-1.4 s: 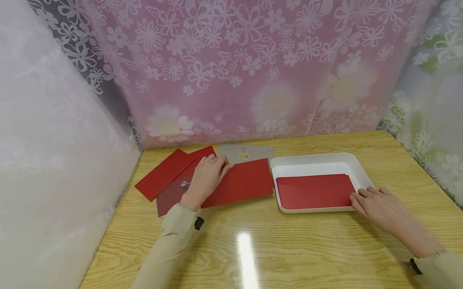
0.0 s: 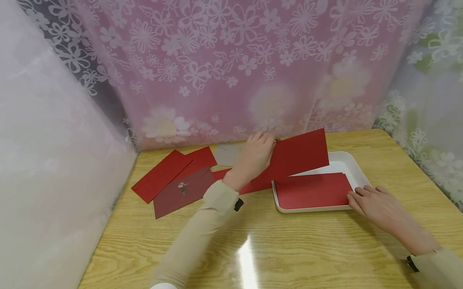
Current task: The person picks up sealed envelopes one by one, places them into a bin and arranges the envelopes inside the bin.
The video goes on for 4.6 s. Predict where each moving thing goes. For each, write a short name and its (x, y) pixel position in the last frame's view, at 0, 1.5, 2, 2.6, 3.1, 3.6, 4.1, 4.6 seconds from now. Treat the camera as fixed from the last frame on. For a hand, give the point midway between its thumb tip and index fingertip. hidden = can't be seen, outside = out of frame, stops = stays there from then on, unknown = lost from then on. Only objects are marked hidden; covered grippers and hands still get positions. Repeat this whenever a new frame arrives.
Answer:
plain red envelope: (287, 159) (314, 188) (313, 192) stops
left hand: (282, 143) (306, 172) (299, 164) (266, 159) (225, 162) (199, 174) (195, 182) (198, 189)

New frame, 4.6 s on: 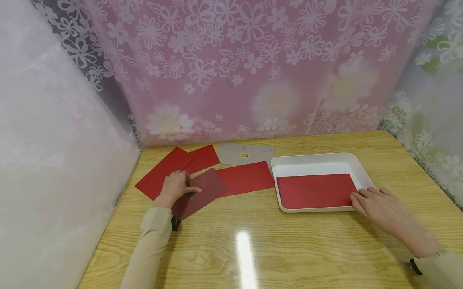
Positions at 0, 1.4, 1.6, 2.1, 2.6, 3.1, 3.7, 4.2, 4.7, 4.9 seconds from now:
maroon envelope with flower design: (195, 193) (207, 179) (212, 176) (241, 166) (281, 161) (314, 159) (314, 179) (317, 190) stops
left hand: (200, 186) (216, 164) (222, 160) (252, 149) (294, 143) (320, 140) (323, 162) (317, 175) (309, 167) (298, 162)

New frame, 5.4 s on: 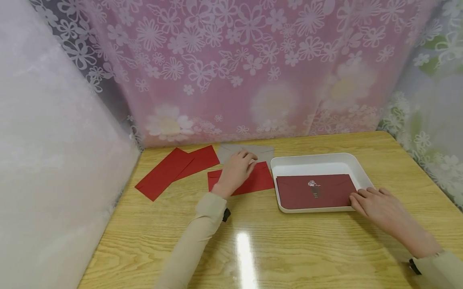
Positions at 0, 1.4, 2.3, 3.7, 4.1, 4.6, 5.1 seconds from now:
plain red envelope: (244, 182) (239, 185) (236, 173) (303, 161) (317, 168) (317, 189) (316, 191)
left hand: (261, 162) (229, 183) (223, 162) (284, 147) (297, 157) (303, 171) (294, 166)

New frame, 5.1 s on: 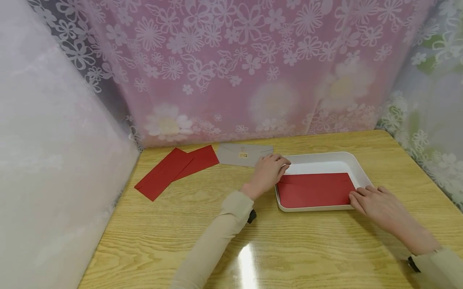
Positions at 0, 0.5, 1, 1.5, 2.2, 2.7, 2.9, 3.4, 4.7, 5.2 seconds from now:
plain red envelope: (164, 173) (164, 173) (164, 173) (164, 174) (168, 177) (177, 180) (184, 182) (197, 186) (212, 192) (211, 193)
plain red envelope: (196, 161) (196, 161) (196, 161) (196, 162) (202, 166) (211, 172) (217, 173) (229, 178) (248, 189) (248, 189)
left hand: (293, 165) (258, 156) (220, 162) (198, 171) (202, 176) (212, 182) (217, 185) (230, 191) (215, 186) (206, 193)

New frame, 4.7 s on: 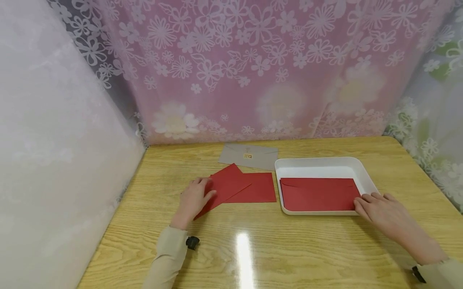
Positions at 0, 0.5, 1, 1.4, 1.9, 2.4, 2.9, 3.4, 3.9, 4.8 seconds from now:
plain red envelope: (216, 192) (215, 192) (217, 189) (222, 180) (239, 173) (265, 169) (302, 162) (319, 184) (321, 193) (320, 193)
left hand: (219, 186) (210, 192) (205, 181) (208, 172) (222, 163) (252, 154) (289, 150) (312, 169) (306, 178) (270, 163)

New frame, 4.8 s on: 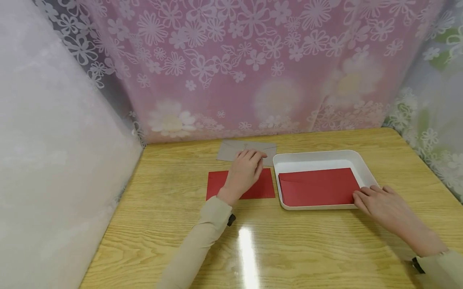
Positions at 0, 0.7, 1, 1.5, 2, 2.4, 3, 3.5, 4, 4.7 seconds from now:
plain red envelope: (244, 189) (244, 189) (240, 184) (238, 187) (235, 182) (233, 171) (249, 163) (288, 156) (322, 162) (320, 185)
left hand: (268, 158) (237, 176) (234, 180) (231, 185) (227, 170) (224, 160) (239, 150) (275, 143) (307, 151) (311, 169)

